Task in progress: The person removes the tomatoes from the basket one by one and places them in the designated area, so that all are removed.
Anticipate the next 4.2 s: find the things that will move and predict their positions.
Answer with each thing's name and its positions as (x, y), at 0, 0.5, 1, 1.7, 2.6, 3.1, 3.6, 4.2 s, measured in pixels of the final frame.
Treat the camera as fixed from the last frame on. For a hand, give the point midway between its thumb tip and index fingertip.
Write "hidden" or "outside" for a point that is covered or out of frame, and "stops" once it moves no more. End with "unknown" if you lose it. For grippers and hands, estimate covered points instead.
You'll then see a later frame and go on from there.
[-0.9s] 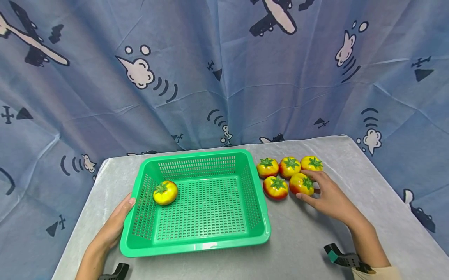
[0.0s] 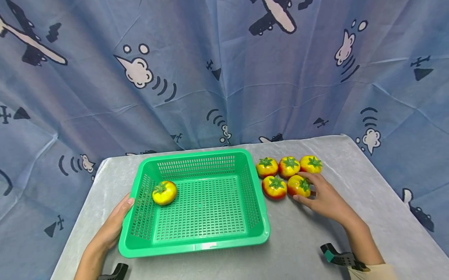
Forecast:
right hand: (302, 184) (302, 184) (303, 182) (301, 181) (280, 173) (257, 168) (232, 166) (209, 170)

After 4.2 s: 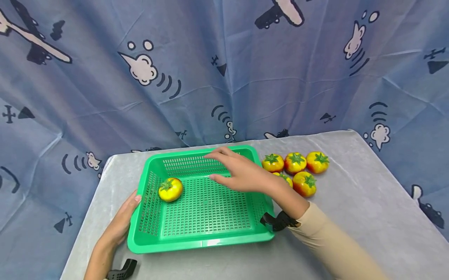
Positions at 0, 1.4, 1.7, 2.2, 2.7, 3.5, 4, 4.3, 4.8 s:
right hand: (215, 167) (184, 179) (182, 183) (175, 186) (173, 187) (175, 189) stops

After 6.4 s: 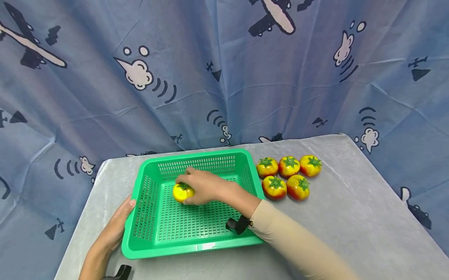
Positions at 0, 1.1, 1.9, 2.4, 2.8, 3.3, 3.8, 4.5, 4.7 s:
yellow-red tomato: (184, 192) (203, 187) (224, 183) (245, 181) (255, 182) (266, 182) (281, 180) (300, 177) (304, 177)
right hand: (187, 193) (206, 188) (228, 184) (248, 181) (259, 183) (271, 181) (286, 179) (304, 176) (308, 176)

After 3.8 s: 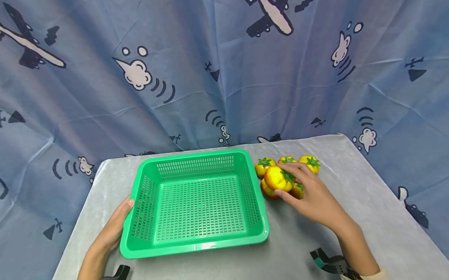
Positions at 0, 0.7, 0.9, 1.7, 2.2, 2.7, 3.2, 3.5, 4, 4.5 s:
yellow-red tomato: (279, 180) (298, 176) (302, 176) (315, 177) (318, 179) (319, 182) stops
right hand: (284, 178) (302, 176) (306, 176) (319, 175) (321, 177) (321, 179) stops

